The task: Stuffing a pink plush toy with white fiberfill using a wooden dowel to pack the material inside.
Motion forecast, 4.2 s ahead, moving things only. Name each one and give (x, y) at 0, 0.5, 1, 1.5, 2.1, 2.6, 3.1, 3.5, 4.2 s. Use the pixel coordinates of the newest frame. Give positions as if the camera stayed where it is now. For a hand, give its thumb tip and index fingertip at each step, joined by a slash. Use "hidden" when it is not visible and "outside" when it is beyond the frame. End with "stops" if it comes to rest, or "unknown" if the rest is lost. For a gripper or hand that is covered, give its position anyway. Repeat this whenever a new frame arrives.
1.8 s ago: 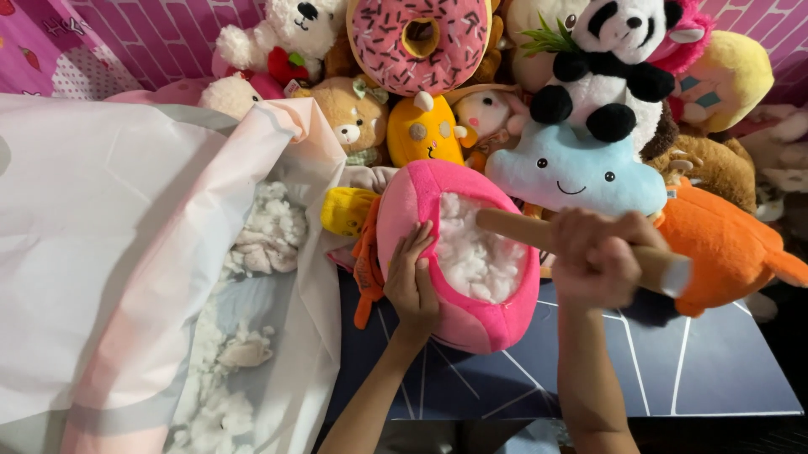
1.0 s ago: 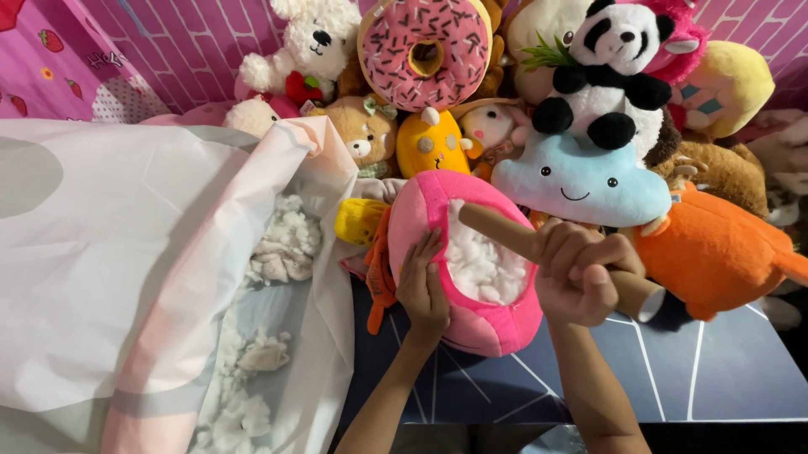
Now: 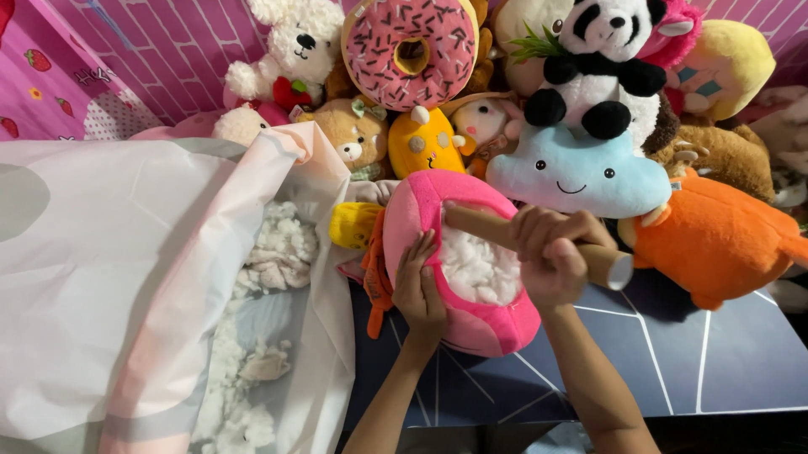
brown cardboard tube dowel: (537, 243) (518, 229) (566, 250) (552, 254) (507, 252) (536, 251) (563, 236) (570, 264) (529, 249)
right hand: (562, 244)/(552, 257) (532, 217)/(521, 234) (564, 234)/(566, 257) (571, 247)/(562, 267) (511, 251)/(504, 270) (537, 238)/(536, 259) (573, 217)/(570, 240) (582, 257)/(571, 280) (532, 246)/(525, 264)

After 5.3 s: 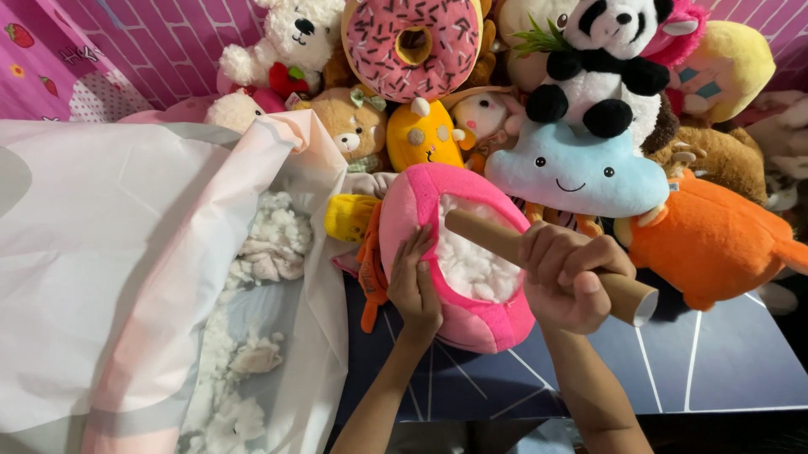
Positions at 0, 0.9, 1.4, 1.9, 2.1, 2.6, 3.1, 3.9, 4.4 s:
brown cardboard tube dowel: (550, 264) (533, 246) (540, 233) (520, 242) (530, 240) (533, 239) (544, 256) (571, 257) (558, 248)
right hand: (584, 273)/(567, 288) (561, 244)/(548, 259) (582, 230)/(563, 245) (527, 244)/(518, 256) (547, 238)/(535, 254) (561, 243)/(545, 255) (556, 265)/(542, 278) (606, 262)/(589, 277) (596, 255)/(578, 267)

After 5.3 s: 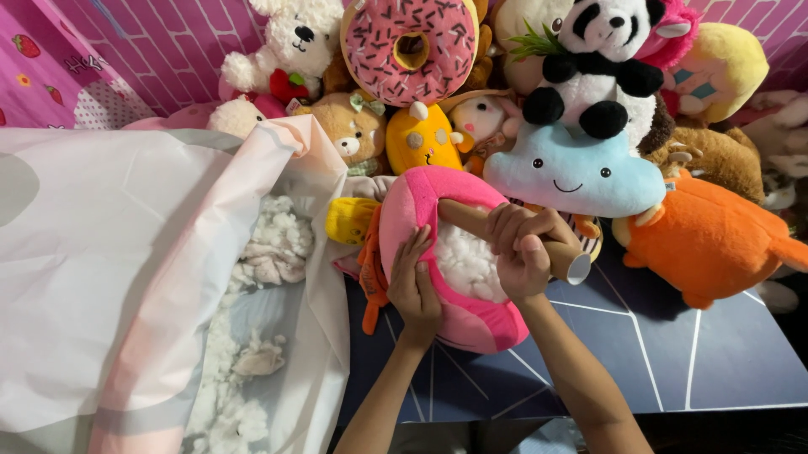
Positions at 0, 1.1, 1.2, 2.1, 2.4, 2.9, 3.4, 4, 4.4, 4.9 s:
brown cardboard tube dowel: (513, 238) (630, 290) (606, 309) (564, 312) stops
small matted fiberfill clump: (259, 359) (259, 359) (259, 359) (259, 359) (259, 359) (259, 359) (259, 359) (257, 363) (369, 333) (499, 253)
left hand: (415, 261)/(433, 239) (411, 265)/(423, 238) (411, 264)/(423, 238) (376, 305)/(360, 269) (374, 306)/(350, 272) (320, 387)/(285, 354) outside/(205, 444) outside/(222, 433) (299, 453)/(258, 428) (392, 238)/(378, 192)
right hand: (534, 235)/(519, 250) (634, 289)/(631, 309) (566, 310)/(581, 317) (537, 331)/(538, 324) (549, 328)/(543, 316) (503, 370)/(505, 348) (281, 389)/(254, 370) (278, 361)/(268, 359) (399, 344)/(390, 334) (504, 252)/(494, 239)

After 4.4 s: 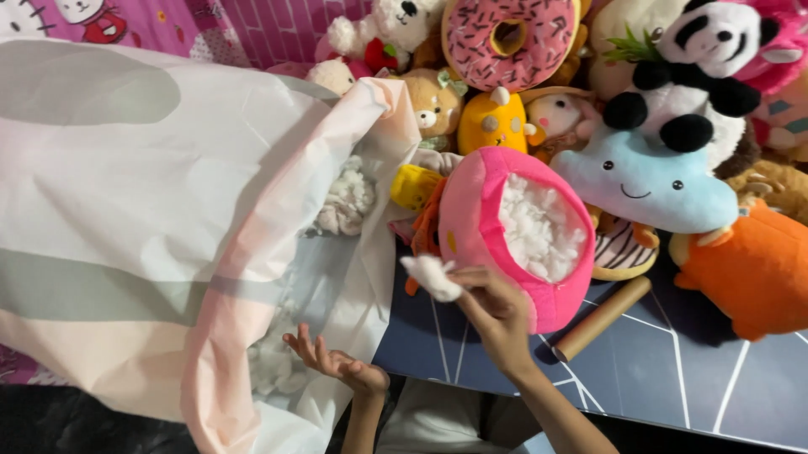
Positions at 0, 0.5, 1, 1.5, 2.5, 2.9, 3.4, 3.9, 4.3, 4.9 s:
small matted fiberfill clump: (432, 276) (562, 234) hidden hidden hidden hidden hidden hidden hidden hidden
left hand: (349, 367)/(319, 338) (469, 196)/(461, 154) (465, 245)/(459, 177) (465, 242)/(461, 176) (466, 244)/(460, 179) (466, 246)/(460, 180) (466, 246)/(460, 179) (355, 325)/(335, 262) (297, 376)/(272, 337) (308, 350)/(282, 321)
right hand: (457, 292)/(450, 282) (566, 235)/(559, 220) (534, 245)/(539, 210) (569, 258)/(579, 203) (550, 250)/(567, 199) (519, 263)/(533, 211) (530, 263)/(539, 211) (450, 337)/(453, 294) (311, 307)/(298, 277) (292, 261)/(302, 220)

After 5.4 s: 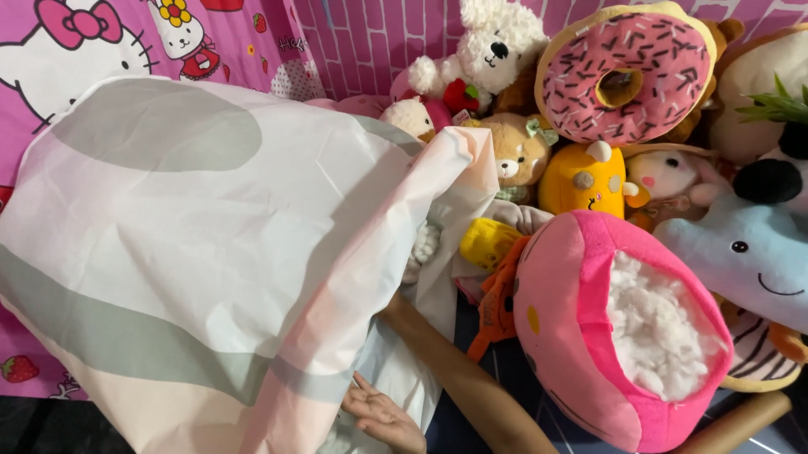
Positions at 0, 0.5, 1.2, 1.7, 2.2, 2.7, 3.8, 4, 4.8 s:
large fluffy fiberfill bunch: hidden (386, 298) (420, 326) (414, 317) stops
tiny fiberfill tuft: hidden hidden hidden hidden (425, 340) (464, 320) (454, 331) (487, 347) hidden
left hand: (358, 426)/(349, 381) (363, 412)/(348, 370) (414, 387)/(413, 343) (382, 372)/(390, 317) (381, 377)/(388, 317) (387, 369)/(415, 316) (395, 358)/(425, 318) (412, 371)/(426, 320) (623, 326)/(619, 263)
right hand: (358, 269)/(366, 247) (396, 294)/(382, 261) (460, 343)/(441, 300) (445, 332)/(446, 300) (424, 352)/(419, 328) (466, 324)/(460, 292) (466, 336)/(456, 321) (501, 354)/(486, 335) (677, 318)/(678, 263)

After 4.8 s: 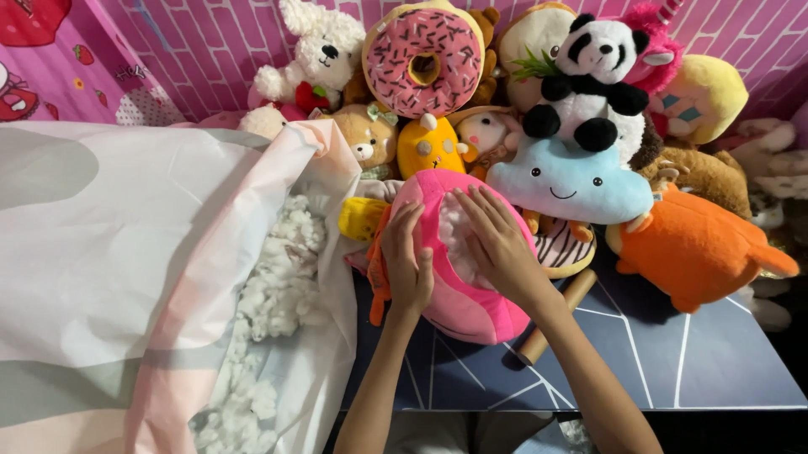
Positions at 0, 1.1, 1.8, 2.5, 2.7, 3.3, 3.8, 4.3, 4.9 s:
brown cardboard tube dowel: (559, 314) (559, 314) (559, 314) (559, 314) (559, 314) (559, 314) (556, 320) (642, 310) (515, 204)
left hand: (425, 248)/(421, 204) (427, 280)/(422, 213) (427, 285)/(423, 214) (425, 287)/(422, 214) (423, 286)/(421, 213) (433, 268)/(442, 226) (422, 260)/(444, 239) (424, 233)/(444, 223) (412, 231)/(424, 237)
right hand: (470, 234)/(453, 191) (452, 257)/(454, 211) (440, 245)/(434, 222) (449, 237)/(439, 215) (467, 235)/(456, 196) (546, 235)/(534, 200) (550, 340)/(528, 327) (619, 291)/(622, 306) (494, 192)/(502, 217)

